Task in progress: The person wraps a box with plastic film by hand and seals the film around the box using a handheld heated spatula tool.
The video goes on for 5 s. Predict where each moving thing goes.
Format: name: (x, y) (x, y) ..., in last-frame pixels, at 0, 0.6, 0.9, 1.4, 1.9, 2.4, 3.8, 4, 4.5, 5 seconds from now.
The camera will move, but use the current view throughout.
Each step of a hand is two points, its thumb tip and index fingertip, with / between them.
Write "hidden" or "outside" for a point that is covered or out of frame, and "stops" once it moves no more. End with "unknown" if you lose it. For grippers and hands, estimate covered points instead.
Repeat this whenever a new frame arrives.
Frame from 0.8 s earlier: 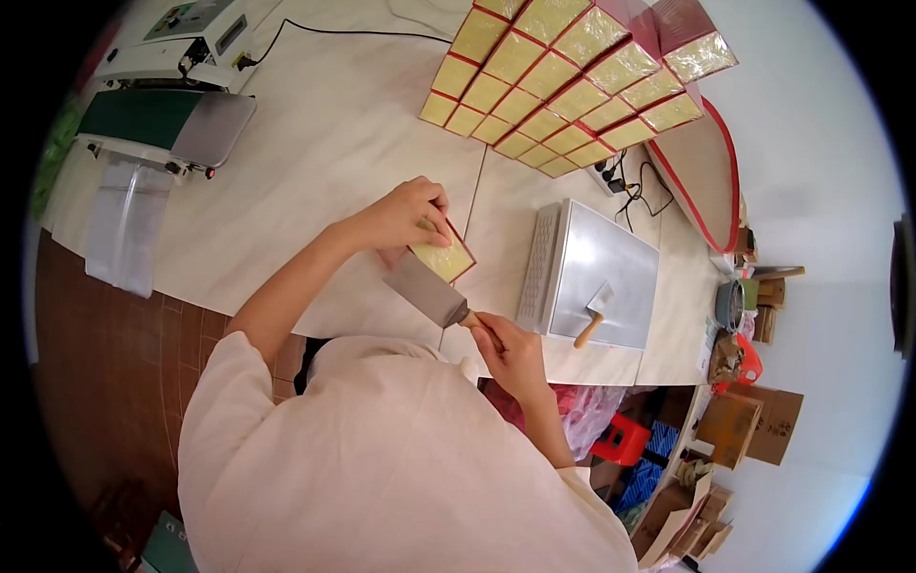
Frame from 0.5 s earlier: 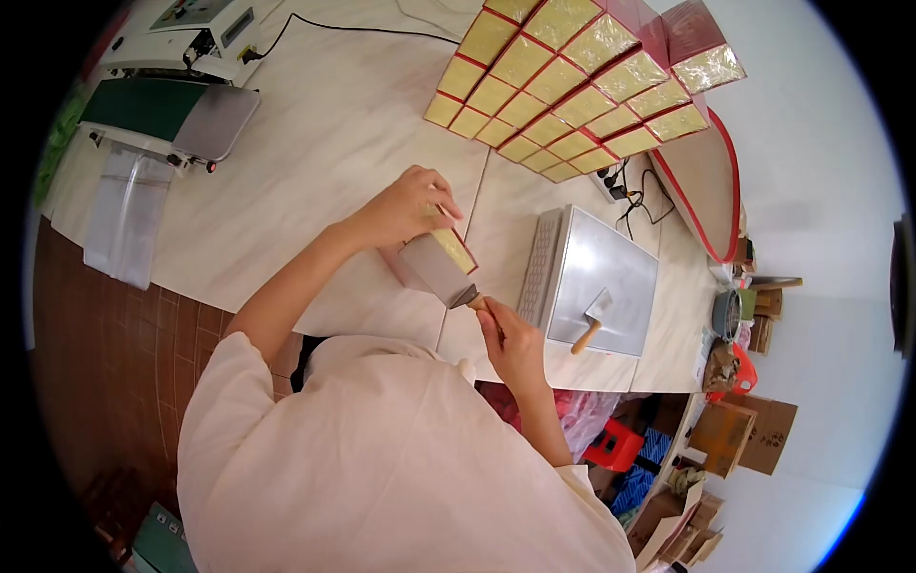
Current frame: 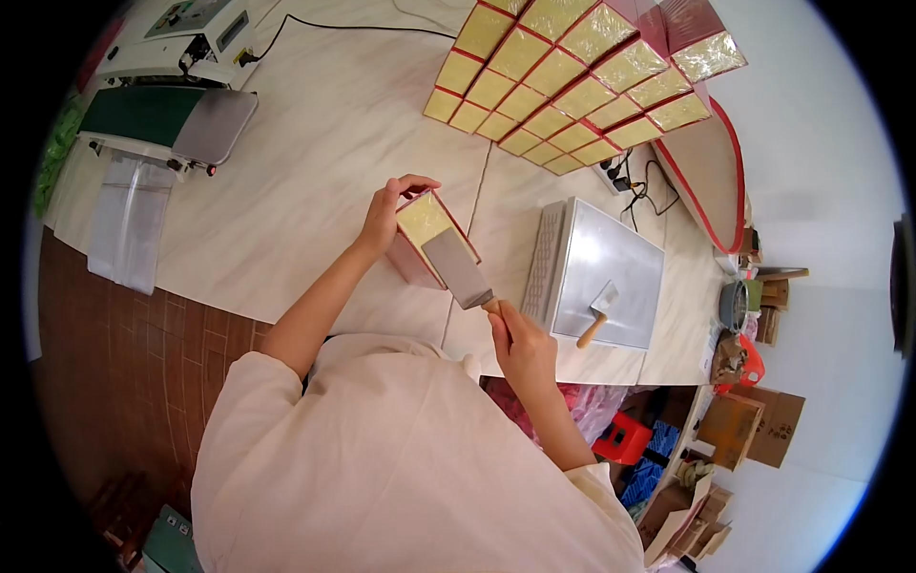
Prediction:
large metal spatula with wooden handle: (467, 281) (481, 293) (448, 258) (445, 256) (444, 249) (448, 248) (523, 299) stops
small metal spatula with wooden handle: (600, 311) (600, 311) (600, 311) (600, 311) (600, 311) (600, 311) (605, 309) (593, 290) (504, 269) (511, 279)
left hand: (393, 177)/(435, 187) (386, 173)/(428, 189) (376, 174)/(426, 186) (376, 176)/(410, 189) (376, 172)/(408, 184) (379, 169)/(409, 179) (380, 167)/(406, 181) (381, 170)/(407, 184) (368, 186)/(392, 186) (353, 236)/(357, 228)
right hand: (493, 317)/(499, 307) (505, 328)/(511, 317) (468, 291)/(477, 280) (463, 291)/(474, 283) (461, 284)/(474, 280) (466, 279)/(481, 282) (585, 327)/(591, 336) (570, 307)/(563, 315) (481, 262)/(483, 270) (478, 302)/(501, 298)

